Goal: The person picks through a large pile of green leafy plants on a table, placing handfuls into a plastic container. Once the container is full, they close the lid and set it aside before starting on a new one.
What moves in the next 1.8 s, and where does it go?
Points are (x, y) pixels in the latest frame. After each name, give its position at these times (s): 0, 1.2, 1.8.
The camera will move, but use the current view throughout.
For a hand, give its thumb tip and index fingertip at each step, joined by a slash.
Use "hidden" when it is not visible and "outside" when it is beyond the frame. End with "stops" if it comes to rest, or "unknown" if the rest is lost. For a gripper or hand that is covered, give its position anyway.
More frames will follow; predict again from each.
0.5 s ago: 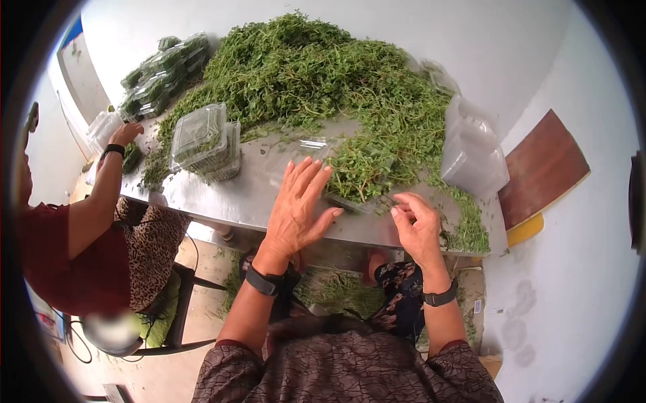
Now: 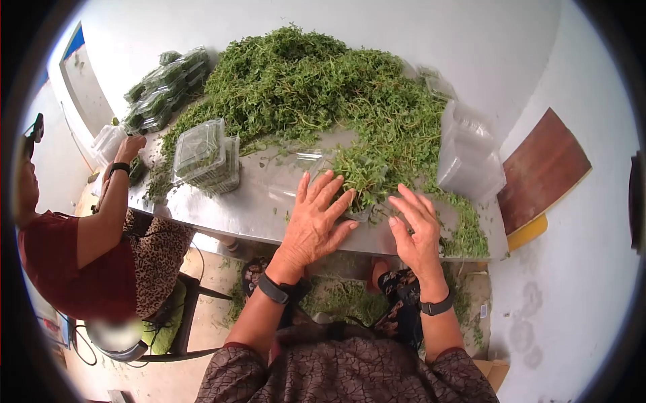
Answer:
left hand: (354, 224)/(352, 188) (338, 220)/(335, 195) (341, 220)/(337, 194)
right hand: (392, 217)/(394, 197) (370, 210)/(366, 191) (384, 188)/(381, 169)

